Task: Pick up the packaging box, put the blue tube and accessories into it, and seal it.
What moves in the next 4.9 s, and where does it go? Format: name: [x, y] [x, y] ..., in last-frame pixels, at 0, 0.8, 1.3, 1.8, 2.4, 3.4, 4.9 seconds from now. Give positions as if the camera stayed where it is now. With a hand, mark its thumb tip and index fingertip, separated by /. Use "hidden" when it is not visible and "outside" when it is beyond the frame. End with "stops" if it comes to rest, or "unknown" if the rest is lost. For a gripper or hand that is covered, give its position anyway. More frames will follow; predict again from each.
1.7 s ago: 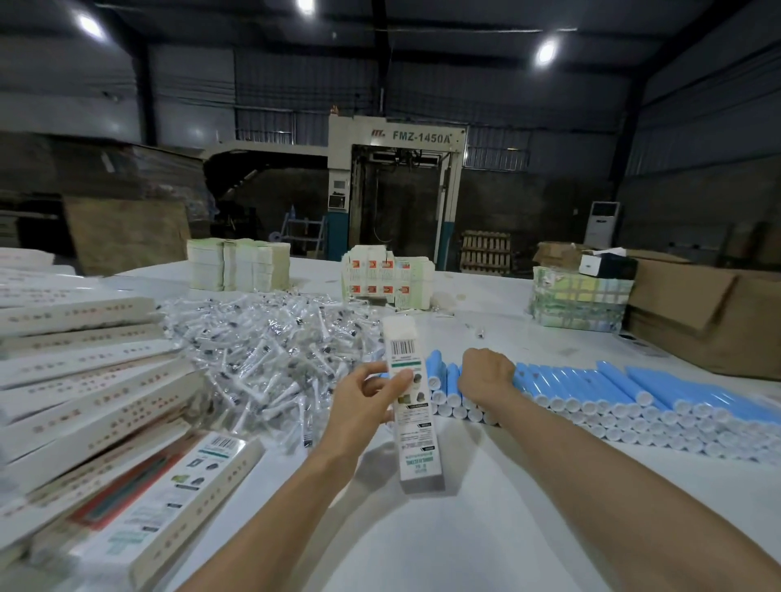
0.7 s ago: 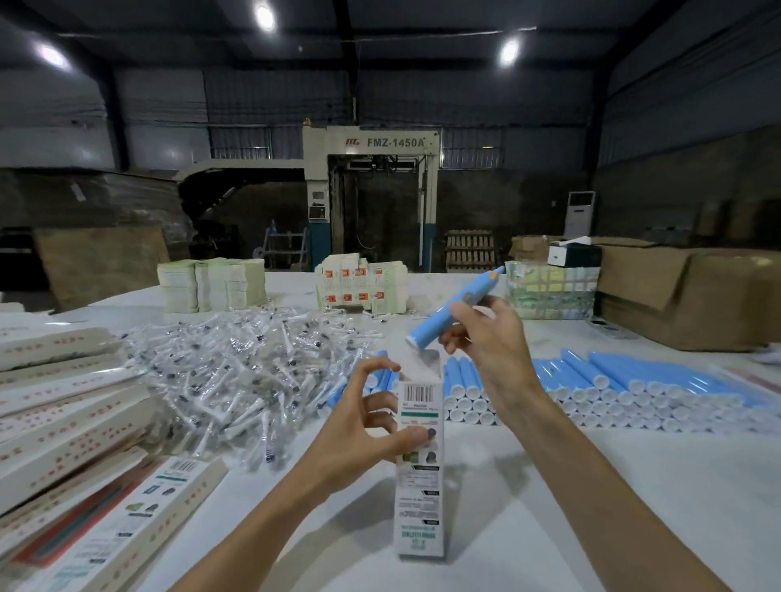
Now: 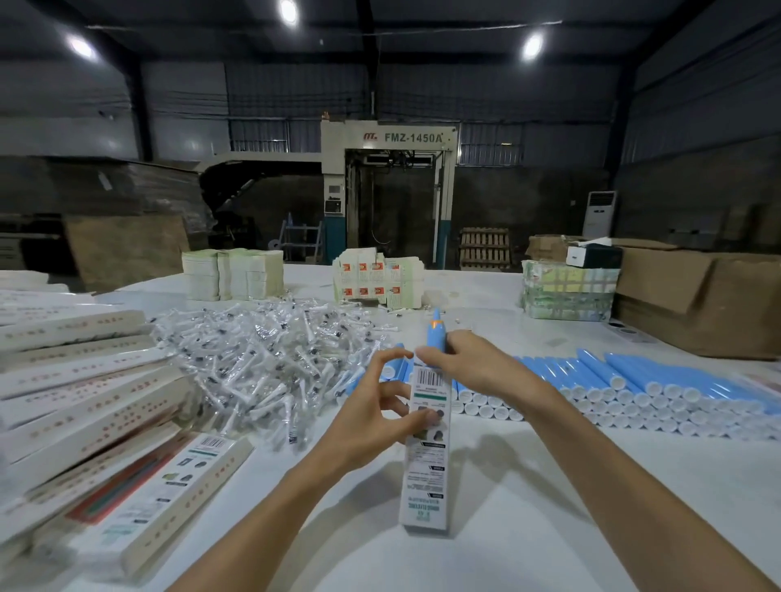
white toothbrush packaging box: [427, 446] [325, 372] [333, 382] [407, 420] [414, 425] [436, 421] [451, 457]
wrapped white brush head: hidden [383, 431] [412, 378] [449, 309] [413, 329] hidden hidden
left hand: [438, 414]/[412, 356] [320, 338]/[282, 300] [331, 349]/[296, 313] [414, 389]/[384, 350] [423, 397]/[386, 344] [441, 383]/[421, 340] [458, 410]/[441, 374]
right hand: [417, 349]/[437, 363] [423, 397]/[418, 395] [386, 419]/[385, 430] [447, 297]/[467, 275] [403, 340]/[407, 326] [439, 369]/[439, 349] [470, 357]/[458, 371]

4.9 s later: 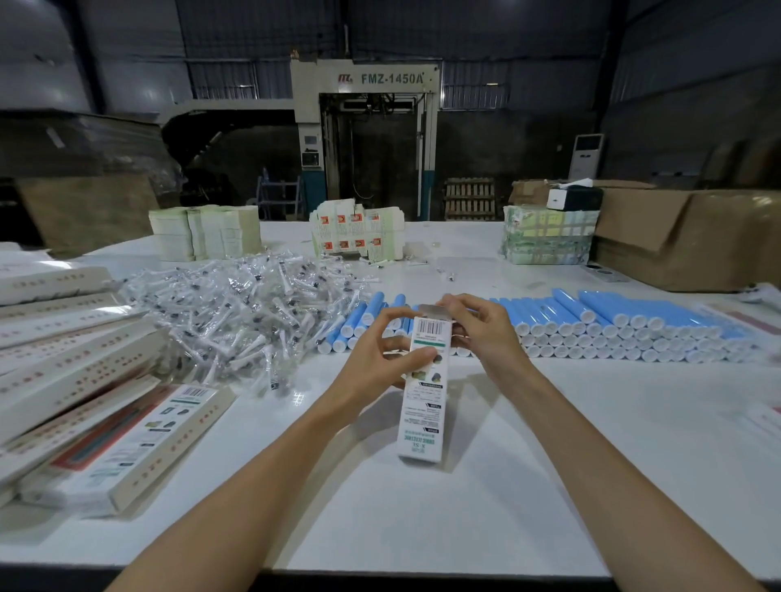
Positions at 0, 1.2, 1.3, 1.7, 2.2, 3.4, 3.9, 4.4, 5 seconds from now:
white toothbrush packaging box: [426, 389] [420, 391] [418, 390] [419, 355] [454, 351] outside hidden hidden hidden
white toothbrush packaging box: [134, 443] [134, 443] [134, 443] [134, 443] [134, 443] [134, 443] [134, 443] [94, 468] [169, 409]
left hand: [432, 346]/[416, 314] [432, 346]/[420, 314] [432, 345]/[420, 316] [409, 322]/[388, 303] [414, 326]/[395, 297] [435, 374]/[455, 374] [412, 352]/[422, 349] [251, 388]/[215, 363] [193, 426]/[138, 386]
right hand: [443, 296]/[432, 310] [440, 322]/[432, 321] [439, 324]/[432, 322] [432, 311]/[410, 325] [458, 332]/[440, 344] outside [447, 349]/[443, 360] [415, 358]/[405, 365] [414, 361]/[404, 366]

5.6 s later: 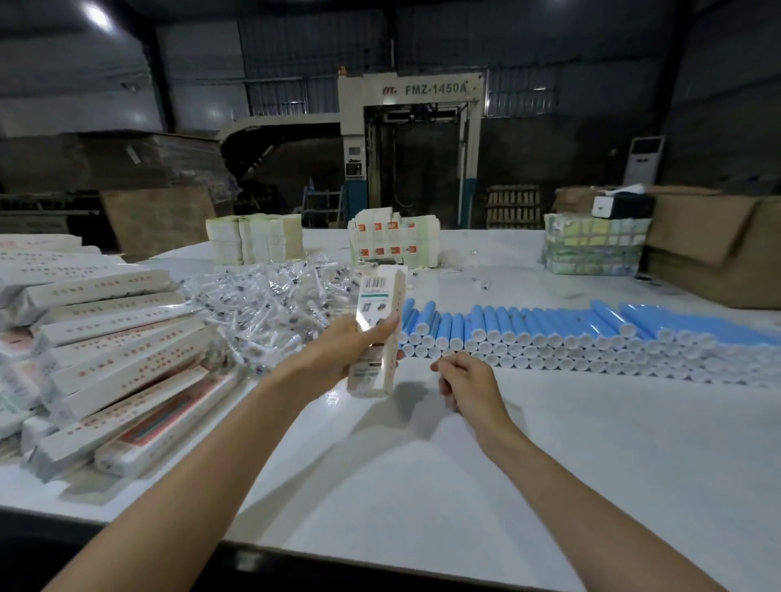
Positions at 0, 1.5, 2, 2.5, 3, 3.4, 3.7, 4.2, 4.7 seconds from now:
white toothbrush packaging box: [376, 332] [379, 353] [412, 378] [403, 369] [351, 335] [260, 307] [249, 309] [279, 311] [381, 363]
blue tube: hidden [489, 294] [483, 271] [447, 280] hidden hidden hidden hidden hidden
wrapped white brush head: hidden hidden hidden hidden hidden hidden [305, 369] [344, 353] [459, 265]
left hand: [396, 317]/[395, 325] [400, 344]/[397, 344] [429, 370]/[414, 358] [425, 358]/[414, 343] [379, 320]/[373, 307] [271, 290]/[263, 289] [262, 292]/[249, 295] [285, 296]/[276, 289] [406, 350]/[402, 327]
right hand: [443, 368]/[433, 373] [484, 297]/[475, 305] [465, 272]/[496, 251] [436, 269]/[447, 299] [415, 280]/[418, 257] [324, 370]/[322, 360] [308, 383]/[309, 381] [373, 337]/[364, 333] [489, 249]/[481, 239]

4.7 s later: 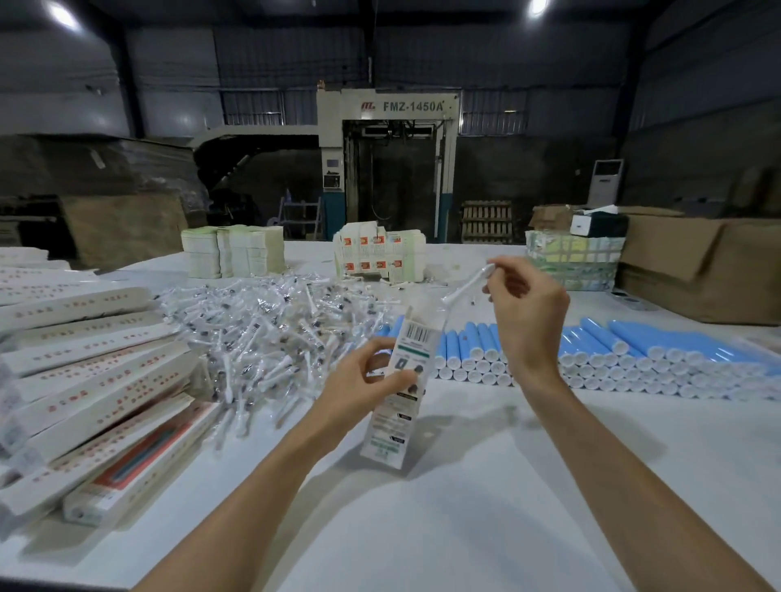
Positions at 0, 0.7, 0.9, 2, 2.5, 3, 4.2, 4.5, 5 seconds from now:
white toothbrush packaging box: [402, 393] [403, 397] [401, 391] [427, 408] [430, 418] [427, 418] [429, 411] [432, 415] [436, 414]
left hand: [414, 373]/[406, 348] [417, 370]/[392, 323] [414, 365]/[385, 312] [439, 379]/[427, 337] [441, 389]/[429, 344] [440, 389]/[426, 344] [442, 385]/[426, 326] [440, 386]/[424, 335] [444, 380]/[426, 339]
right hand: [497, 270]/[489, 260] [429, 316]/[411, 318] [435, 312]/[412, 306] [437, 355]/[431, 349] [454, 342]/[449, 335] [455, 336]/[449, 350] [440, 343]/[434, 330] stops

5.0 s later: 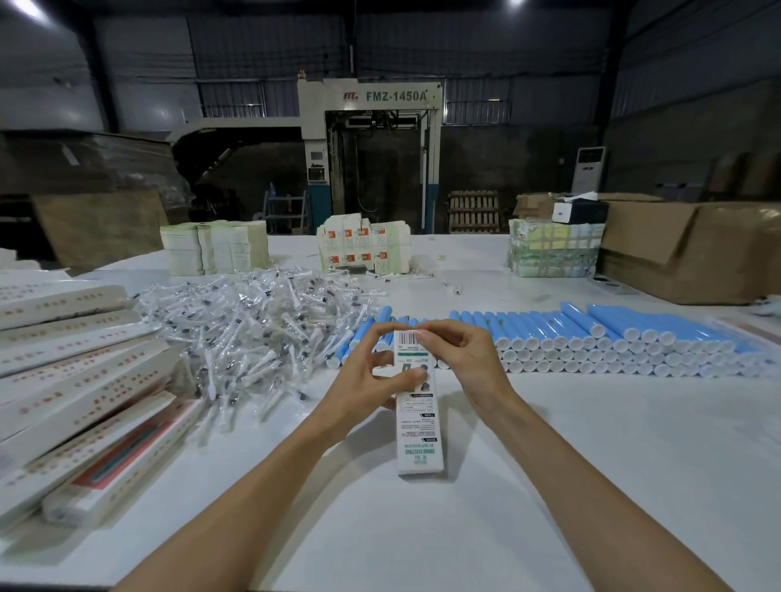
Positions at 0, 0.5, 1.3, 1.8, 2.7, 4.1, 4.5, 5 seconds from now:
white toothbrush packaging box: [417, 402] [410, 367] outside outside hidden hidden hidden hidden
white toothbrush packaging box: hidden hidden hidden hidden [41, 315] [188, 287] [328, 337] [367, 373]
left hand: [425, 369]/[407, 328] [404, 346]/[377, 311] [413, 384]/[427, 362] [419, 388]/[437, 379] [263, 370]/[254, 355] [216, 279]/[207, 280] [336, 286]/[336, 295] [369, 337]/[363, 337]
right hand: [419, 333]/[414, 324] [418, 339]/[392, 359] outside outside [405, 368]/[401, 387] [400, 370]/[397, 391] [408, 367]/[403, 386] [452, 317]/[456, 318]

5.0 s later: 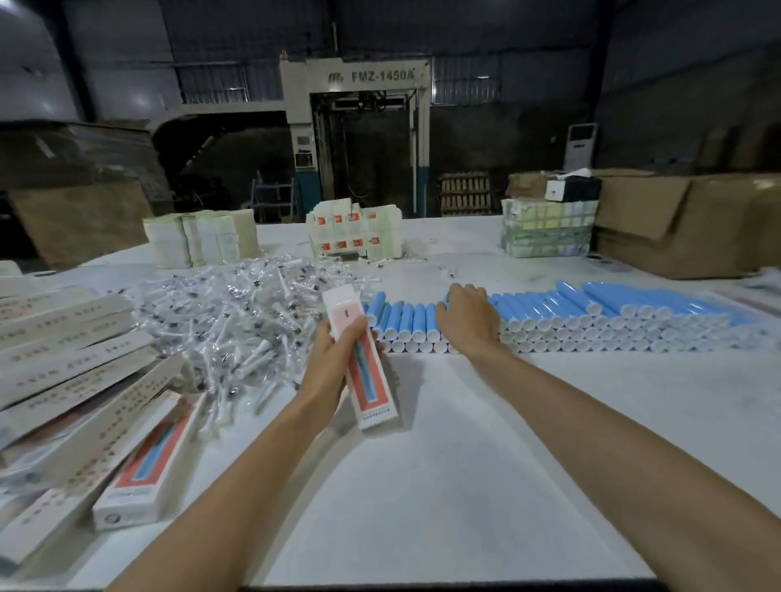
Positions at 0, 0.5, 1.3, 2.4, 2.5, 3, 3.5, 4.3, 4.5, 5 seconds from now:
white toothbrush packaging box: [362, 360] [367, 356] [391, 374] [403, 383] [401, 382] [348, 364] [256, 325] [360, 348] [411, 373] [415, 377]
blue tube: hidden hidden [461, 271] [409, 279] [410, 282] hidden hidden hidden hidden hidden
wrapped white brush head: hidden hidden hidden hidden hidden hidden hidden [454, 304] [465, 277] [410, 278]
left hand: [363, 324]/[357, 324] [362, 327]/[359, 324] [396, 334]/[371, 294] [412, 338]/[381, 293] [410, 339]/[379, 294] [363, 320]/[338, 277] [243, 286]/[195, 265] [350, 312]/[315, 282] [412, 332]/[378, 296] [418, 331]/[381, 296]
right hand: [448, 300]/[452, 301] [452, 313]/[452, 300] [457, 272]/[453, 280] [391, 272]/[403, 305] [395, 290]/[405, 287] [365, 309]/[356, 281] [288, 394]/[303, 379] [464, 302]/[464, 305] [492, 270]/[495, 264] [403, 257]/[420, 249]

